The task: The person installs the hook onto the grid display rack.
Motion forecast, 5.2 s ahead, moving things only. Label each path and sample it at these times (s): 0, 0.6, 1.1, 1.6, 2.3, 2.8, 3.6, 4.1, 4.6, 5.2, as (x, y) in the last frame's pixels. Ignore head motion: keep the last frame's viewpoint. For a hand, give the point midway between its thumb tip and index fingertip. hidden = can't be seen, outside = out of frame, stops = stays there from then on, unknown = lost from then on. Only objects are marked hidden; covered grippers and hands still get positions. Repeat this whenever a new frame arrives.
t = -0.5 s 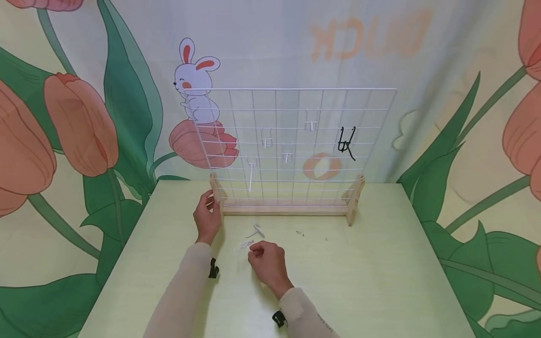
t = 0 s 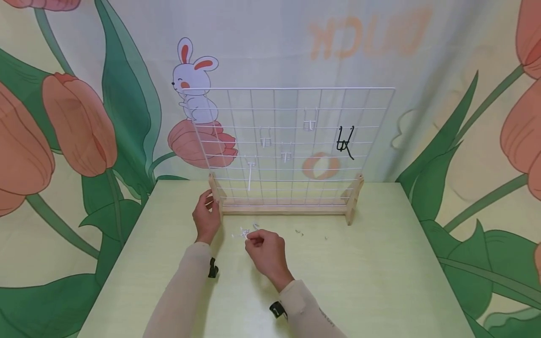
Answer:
white metal hook: (243, 234) (241, 212) (242, 199) (239, 187) (237, 163) (230, 150) (223, 140) stops
right hand: (249, 234) (248, 213) (249, 200) (246, 188) (242, 168) (235, 154) (228, 144) stops

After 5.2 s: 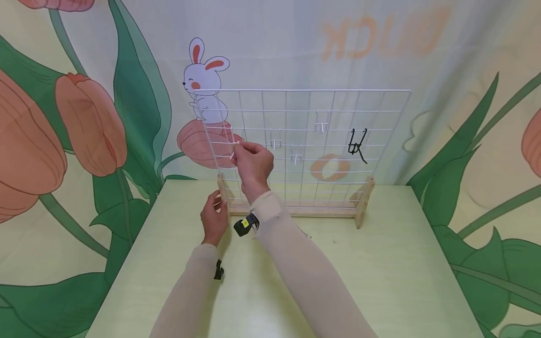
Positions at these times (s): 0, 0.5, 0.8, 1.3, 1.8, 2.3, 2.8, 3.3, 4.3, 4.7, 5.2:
right hand: (240, 146) (242, 147) (244, 152) (259, 174) (269, 208) (271, 226) (270, 230) (270, 231) (274, 224) (273, 223) (270, 233)

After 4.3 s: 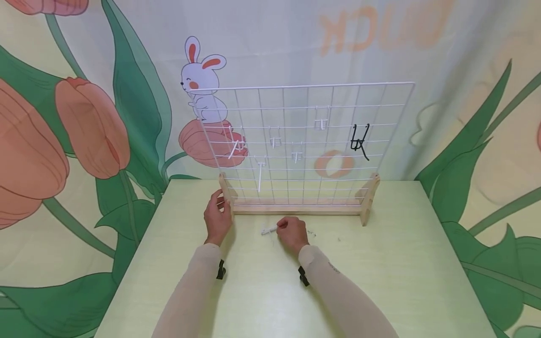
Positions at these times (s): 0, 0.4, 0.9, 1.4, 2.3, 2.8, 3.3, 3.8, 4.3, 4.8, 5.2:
white metal hook: (270, 231) (270, 231) (269, 232) (268, 232) (268, 232) (269, 233) (269, 232) (270, 223) (266, 211) (260, 188) (253, 164)
right hand: (277, 223) (277, 222) (273, 231) (272, 233) (273, 233) (275, 232) (275, 231) (272, 222) (269, 210) (266, 187) (259, 166)

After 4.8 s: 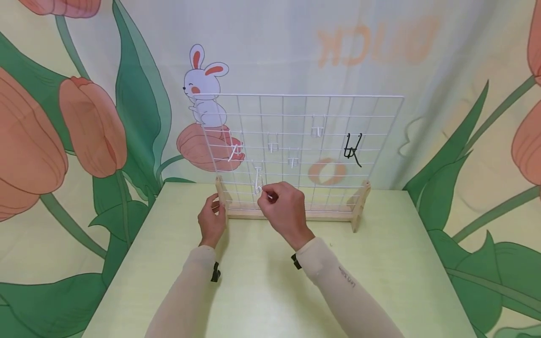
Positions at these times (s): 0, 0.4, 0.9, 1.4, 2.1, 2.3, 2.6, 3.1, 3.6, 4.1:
white metal hook: (258, 190) (253, 166) (251, 143) (251, 128) (252, 123) (253, 122) (253, 125) (253, 128) stops
right hand: (263, 190) (258, 169) (257, 147) (256, 132) (252, 128) (252, 127) (250, 129) (249, 132) (251, 133) (254, 135)

